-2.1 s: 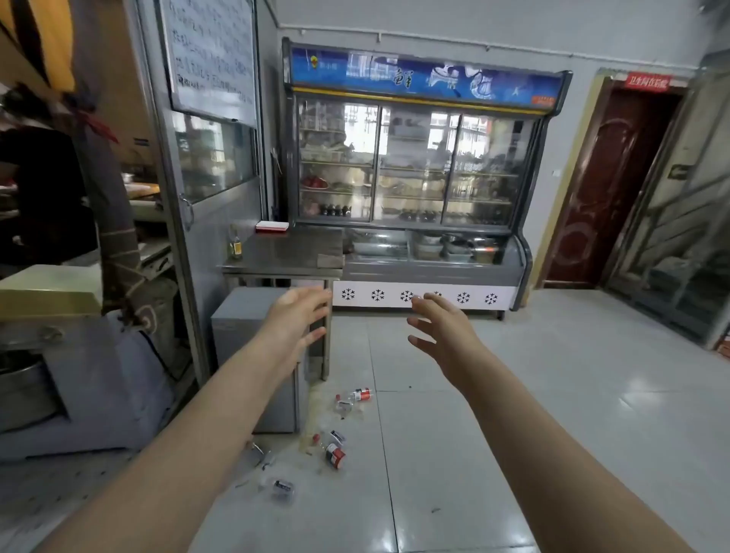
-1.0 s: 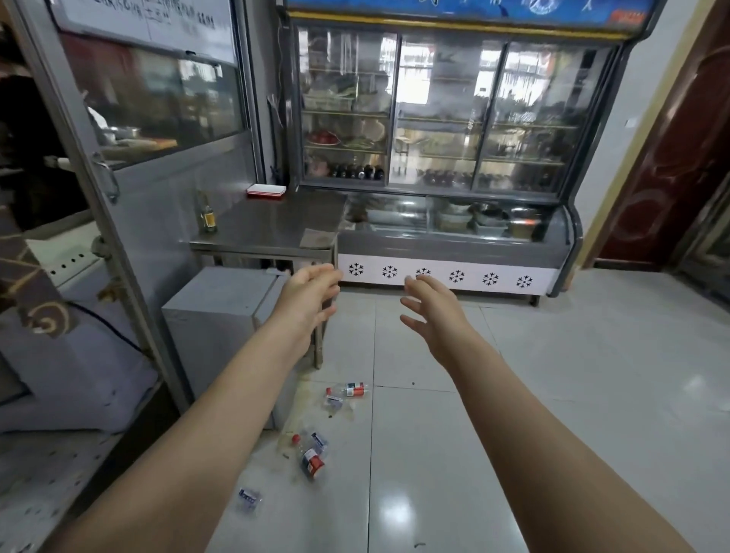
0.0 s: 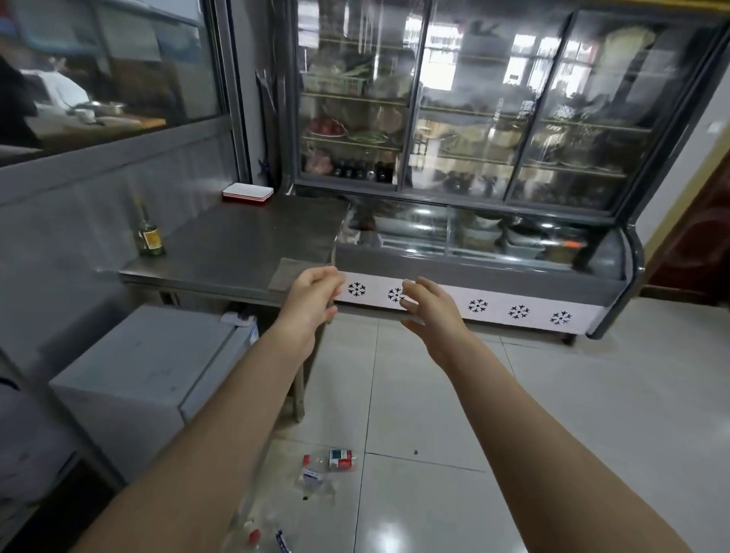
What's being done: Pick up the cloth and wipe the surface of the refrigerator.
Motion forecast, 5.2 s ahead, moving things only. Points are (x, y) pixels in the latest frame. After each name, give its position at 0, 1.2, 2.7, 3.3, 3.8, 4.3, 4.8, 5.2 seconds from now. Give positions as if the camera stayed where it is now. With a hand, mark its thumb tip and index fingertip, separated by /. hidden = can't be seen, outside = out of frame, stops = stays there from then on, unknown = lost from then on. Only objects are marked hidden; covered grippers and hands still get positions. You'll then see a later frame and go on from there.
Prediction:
gray-brown cloth: (292, 274) (292, 274) (298, 279) (303, 272) (302, 261) (326, 264) (346, 311) (285, 350)
left hand: (342, 274)/(341, 270) (307, 215)/(302, 214) (288, 248)/(284, 245) (288, 254)/(282, 256) (297, 245)/(294, 242) (320, 258)/(317, 254) (342, 311)/(338, 305) (264, 346)/(255, 342)
right hand: (402, 283)/(412, 279) (334, 208)/(332, 209) (284, 263)/(272, 261) (288, 263)/(291, 261) (291, 251)/(287, 256) (313, 254)/(306, 255) (324, 295)/(320, 296) (261, 334)/(256, 332)

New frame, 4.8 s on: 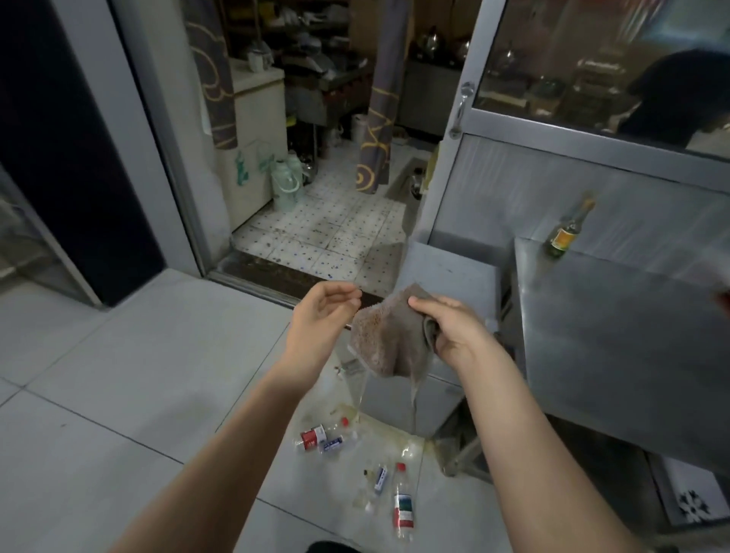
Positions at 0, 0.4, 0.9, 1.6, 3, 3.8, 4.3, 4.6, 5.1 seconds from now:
gray-brown cloth: (391, 335) (355, 293) (349, 239) (308, 200) (416, 230) (417, 270) (420, 258) (422, 255) (427, 263)
left hand: (358, 300)/(357, 288) (332, 251)/(331, 240) (337, 198)/(337, 187) (319, 173)/(320, 162) (434, 204)/(439, 200) (437, 239)/(443, 234) stops
right hand: (405, 302)/(403, 298) (365, 266)/(366, 260) (365, 223)/(364, 219) (337, 203)/(338, 200) (436, 234)/(437, 234) (412, 268)/(430, 277) (428, 256)/(429, 264) (434, 254)/(433, 255) (420, 248)/(422, 255)

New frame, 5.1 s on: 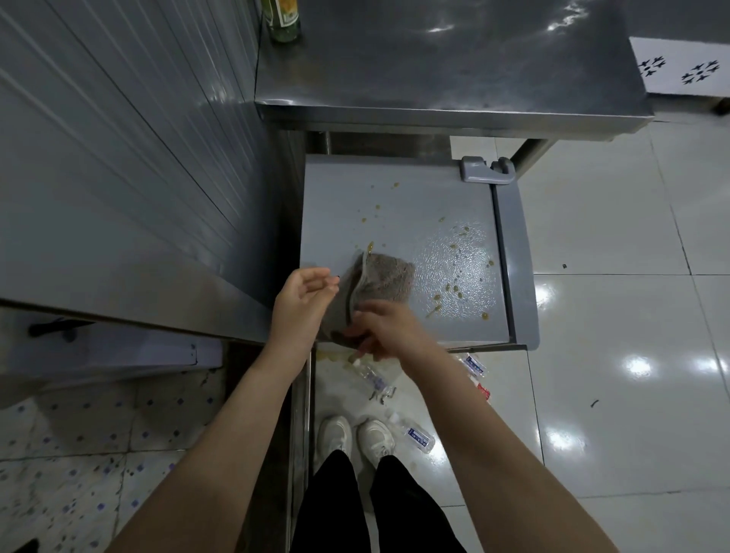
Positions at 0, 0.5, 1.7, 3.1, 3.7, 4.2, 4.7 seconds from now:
gray-brown cloth: (378, 292) (367, 288) (363, 309) (367, 264) (369, 267) (386, 271) (383, 210)
left hand: (335, 285)/(331, 269) (331, 282)/(326, 271) (326, 257)/(316, 232) (322, 257)/(316, 235) (328, 259)/(317, 233) (337, 225)/(327, 207) (343, 211)/(331, 188)
right hand: (355, 315)/(352, 309) (351, 284)/(388, 263) (343, 301)/(357, 287) (351, 231)/(363, 233) (351, 231)/(365, 238) (370, 240)/(379, 239) (364, 185)/(373, 178)

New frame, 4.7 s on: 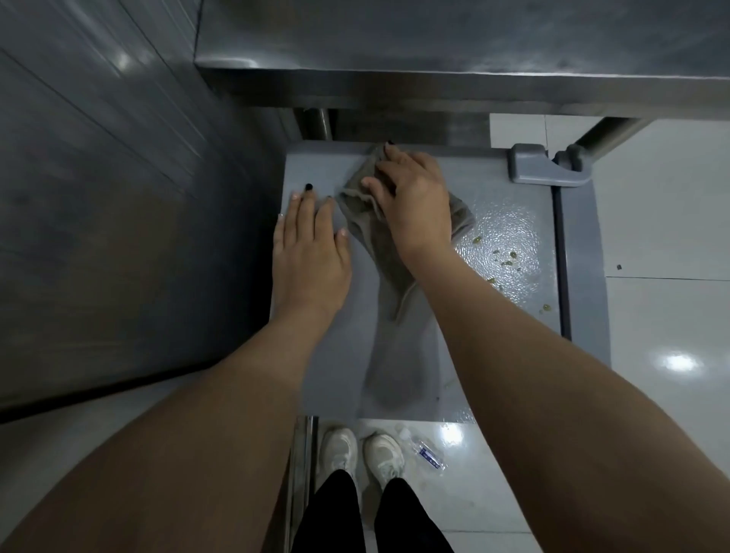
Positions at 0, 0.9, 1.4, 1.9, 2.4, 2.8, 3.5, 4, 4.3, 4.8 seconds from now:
gray-brown cloth: (395, 221) (412, 219) (435, 217) (427, 254) (417, 232) (419, 232) (425, 338) (438, 387) (444, 335) (452, 376)
left hand: (336, 225)/(321, 192) (339, 229)/(323, 198) (342, 231)/(322, 197) (350, 231)/(324, 197) (347, 232)/(323, 193) (346, 229)/(323, 193) (357, 261)/(348, 254) (369, 330)/(364, 287) (378, 330)/(367, 287) (385, 331)/(366, 287)
right hand: (368, 186)/(382, 175) (380, 171)/(415, 172) (414, 155)/(447, 160) (405, 198)/(435, 213) (397, 183)/(428, 187) (389, 178)/(425, 173) (400, 293)/(432, 294) (404, 357)/(437, 362) (421, 290)/(455, 293) (437, 336)/(462, 352)

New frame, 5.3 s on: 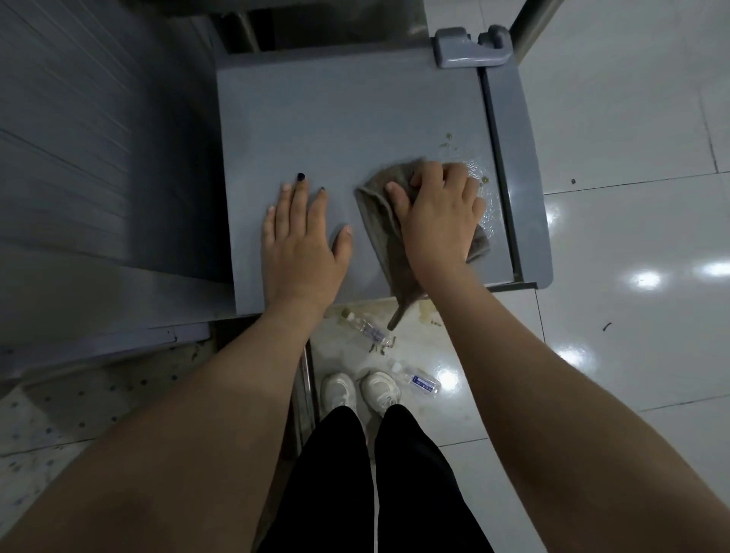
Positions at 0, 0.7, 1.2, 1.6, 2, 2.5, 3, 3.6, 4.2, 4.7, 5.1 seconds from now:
gray-brown cloth: (413, 230) (419, 220) (473, 255) (474, 204) (469, 199) (455, 183) (446, 205) (413, 126) (430, 195) (418, 154) (429, 238)
left hand: (341, 223)/(315, 186) (341, 225)/(316, 188) (383, 192)/(360, 160) (397, 191)/(370, 163) (399, 189)/(370, 165) (396, 192)/(369, 168) (394, 194)/(371, 166) (380, 203)/(361, 168) (378, 199)/(364, 169) (372, 198)/(362, 164) (343, 201)/(340, 181)
right hand: (393, 184)/(421, 185) (403, 171)/(431, 167) (461, 220)/(483, 231) (464, 148)/(488, 149) (459, 149)/(482, 153) (443, 126)/(467, 132) (426, 160)/(449, 162) (389, 68)/(415, 56) (404, 145)/(430, 153) (398, 98)/(425, 91) (412, 188)/(431, 199)

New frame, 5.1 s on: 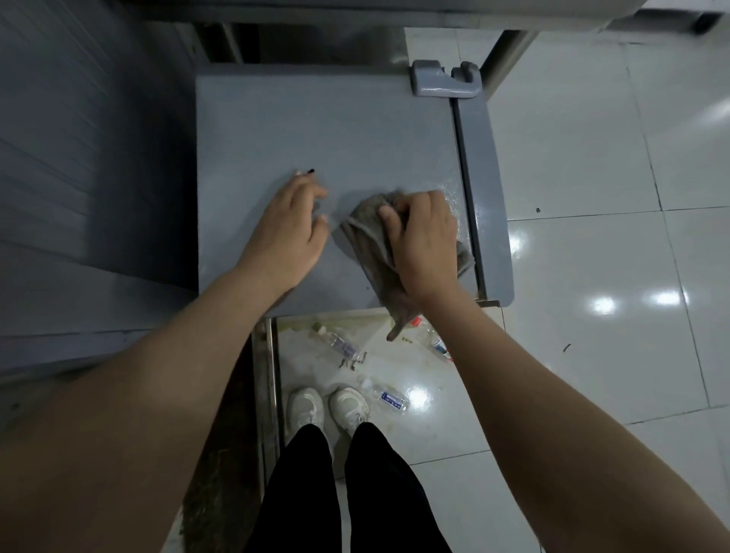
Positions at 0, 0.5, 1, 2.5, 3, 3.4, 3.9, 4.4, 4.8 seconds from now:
gray-brown cloth: (399, 253) (370, 272) (373, 280) (384, 133) (392, 161) (395, 134) (446, 176) (442, 132) (450, 118)
left hand: (317, 213)/(315, 193) (301, 231)/(300, 206) (303, 233)/(301, 207) (332, 170)/(320, 151) (329, 168)/(318, 148) (331, 166)/(318, 148) (350, 170)/(326, 148) (399, 162)/(385, 137) (398, 162)/(384, 134)
right hand: (385, 204)/(403, 216) (333, 230)/(360, 232) (334, 259)/(367, 257) (367, 74)/(391, 70) (381, 118)/(401, 119) (381, 81)/(400, 81) (437, 128)/(456, 131) (428, 81)/(441, 88) (453, 65)/(465, 71)

